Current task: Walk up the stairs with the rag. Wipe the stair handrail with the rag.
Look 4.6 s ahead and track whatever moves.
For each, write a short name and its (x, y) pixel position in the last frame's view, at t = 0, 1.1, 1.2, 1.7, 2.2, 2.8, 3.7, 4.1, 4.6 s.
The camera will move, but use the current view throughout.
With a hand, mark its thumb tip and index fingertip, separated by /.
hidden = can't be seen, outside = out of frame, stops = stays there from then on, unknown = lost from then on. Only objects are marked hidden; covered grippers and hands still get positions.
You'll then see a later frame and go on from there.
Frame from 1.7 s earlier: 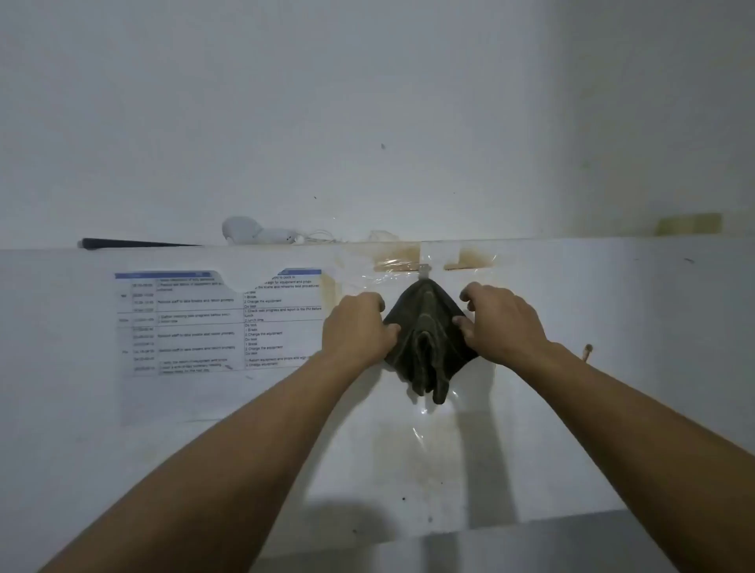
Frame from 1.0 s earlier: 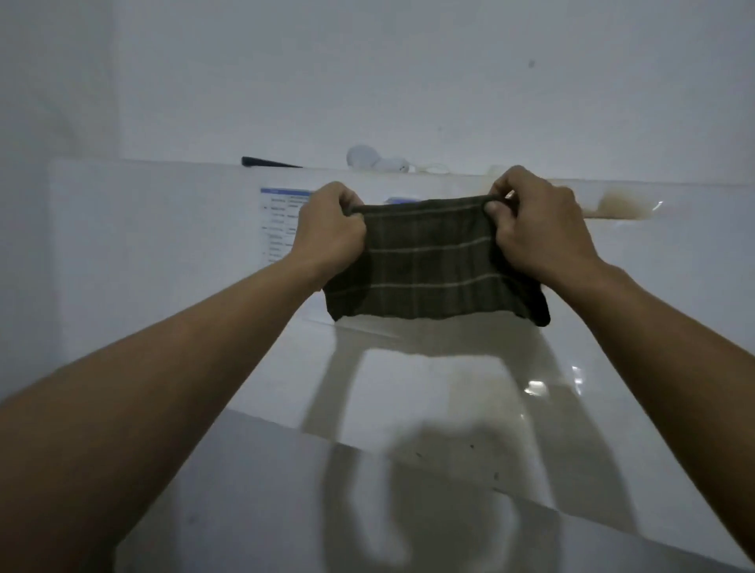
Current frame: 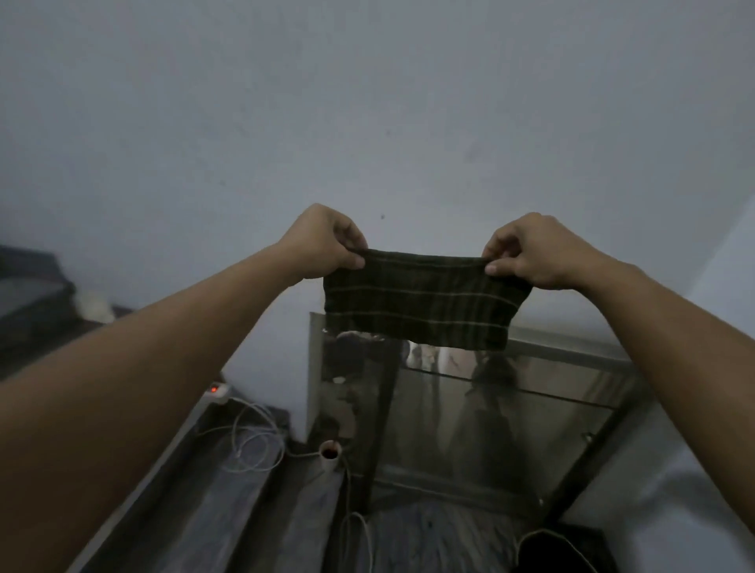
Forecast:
dark green plaid rag: (421, 299) outside outside outside hidden hidden hidden hidden hidden
left hand: (362, 262)/(365, 251) outside outside unknown
right hand: (485, 271)/(483, 267) outside outside outside unknown

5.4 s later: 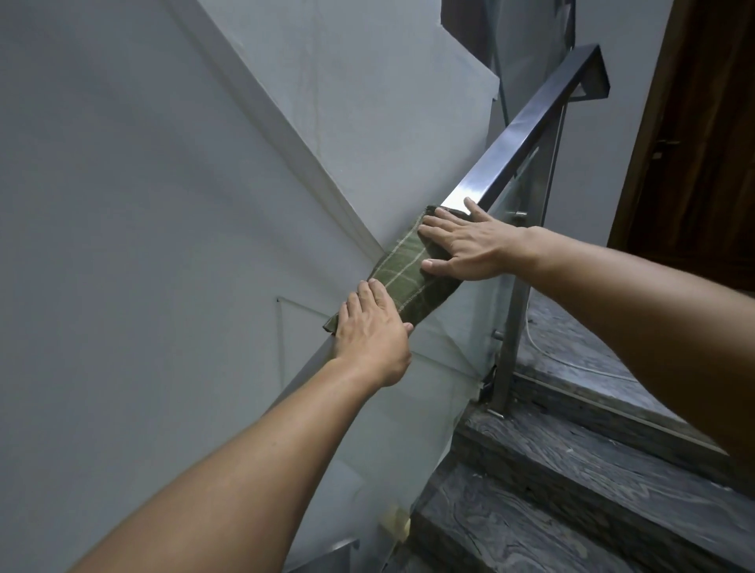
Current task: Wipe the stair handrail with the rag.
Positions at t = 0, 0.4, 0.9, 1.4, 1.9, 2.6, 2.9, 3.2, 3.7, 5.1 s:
dark green plaid rag: (406, 274) (387, 299) (360, 334) (312, 393) (183, 562) outside outside outside hidden hidden
left hand: (408, 320)/(370, 277) (389, 343)/(346, 299) (370, 383)/(313, 336) (323, 445)/(258, 397) outside/(108, 568) outside outside outside unknown
right hand: (421, 261)/(418, 222) (412, 294)/(386, 249) (390, 338)/(362, 281) (345, 408)/(321, 334) (224, 571)/(204, 466) outside outside outside unknown

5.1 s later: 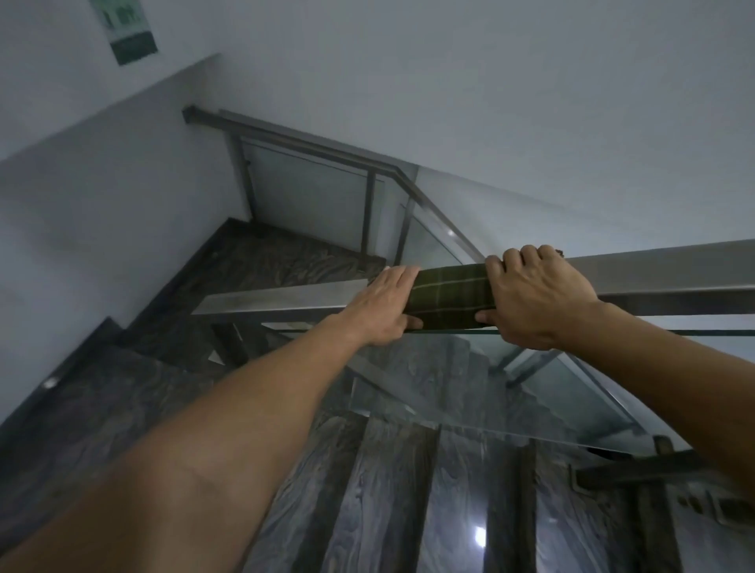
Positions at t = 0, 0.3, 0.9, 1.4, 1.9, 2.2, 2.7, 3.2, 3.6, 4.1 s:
dark green plaid rag: (449, 297) (416, 298) (332, 303) (274, 306) (251, 308) (239, 309) (210, 309) (211, 326) stops
left hand: (421, 324)/(420, 267) (392, 322)/(394, 271) (317, 323)/(319, 281) (266, 325)/(269, 287) (244, 324)/(247, 290) (232, 324)/(235, 292) (209, 326)/(213, 295) (214, 346)/(223, 324) (209, 354)/(223, 331) (218, 340)/(229, 331)
right hand: (470, 310)/(494, 267) (429, 309)/(458, 274) (330, 313)/(361, 280) (269, 313)/(296, 286) (243, 315)/(272, 286) (230, 316)/(258, 291) (197, 318)/(219, 294) (191, 326)/(201, 303) (193, 333)/(208, 312) (198, 330)/(214, 313)

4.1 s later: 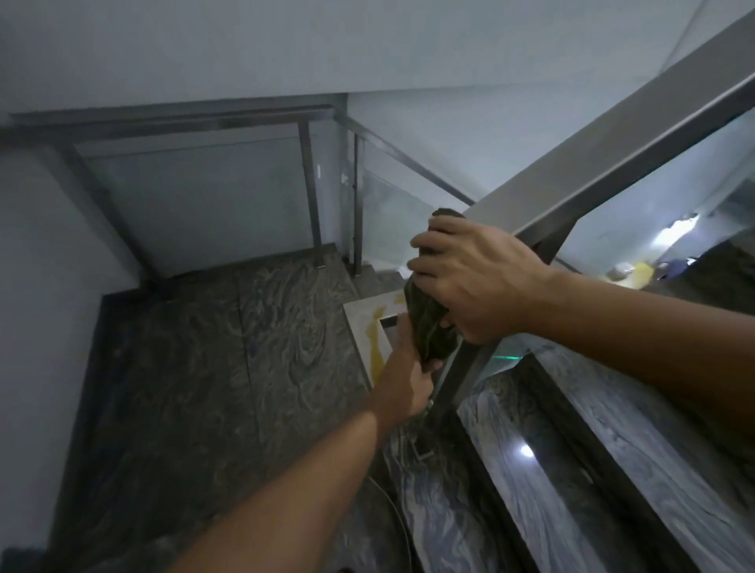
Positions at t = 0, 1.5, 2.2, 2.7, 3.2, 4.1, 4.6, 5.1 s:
dark green plaid rag: (429, 317) (428, 302) (412, 315) (386, 334) (375, 347) (371, 330) (373, 332) (387, 317)
left hand: (430, 339)/(439, 310) (403, 337)/(437, 297) (385, 311)/(430, 287) (367, 308)/(398, 312) (348, 328)/(384, 327) (357, 312)/(378, 310) (379, 314)/(413, 303) (402, 311)/(437, 299)
right hand: (444, 316)/(430, 278) (434, 309)/(422, 250) (404, 324)/(422, 299) (379, 363)/(411, 347) (369, 367)/(403, 374) (351, 355)/(391, 356) (353, 339)/(389, 352) (346, 317)/(377, 330)

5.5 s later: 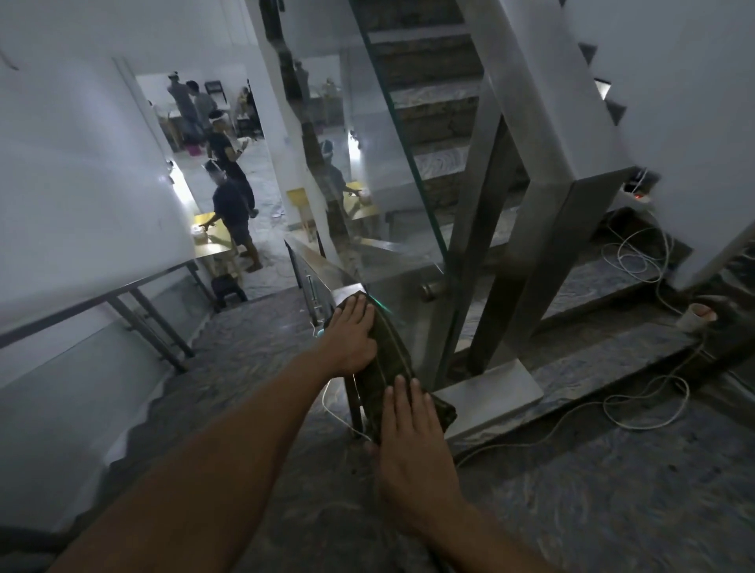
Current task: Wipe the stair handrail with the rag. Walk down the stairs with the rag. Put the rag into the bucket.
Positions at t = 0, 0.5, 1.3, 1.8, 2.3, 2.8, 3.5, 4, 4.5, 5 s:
dark green plaid rag: (387, 362) (358, 322) (284, 349) (273, 428) (444, 572) outside outside outside outside outside
left hand: (372, 337)/(369, 300) (349, 297)/(350, 280) (261, 348)/(263, 354) (256, 418)/(260, 415) (382, 540)/(401, 520) outside outside outside outside outside
right hand: (376, 459)/(399, 411) (346, 363)/(370, 318) (303, 351)/(300, 341) (303, 428)/(300, 408) (482, 566)/(469, 546) outside outside outside outside outside

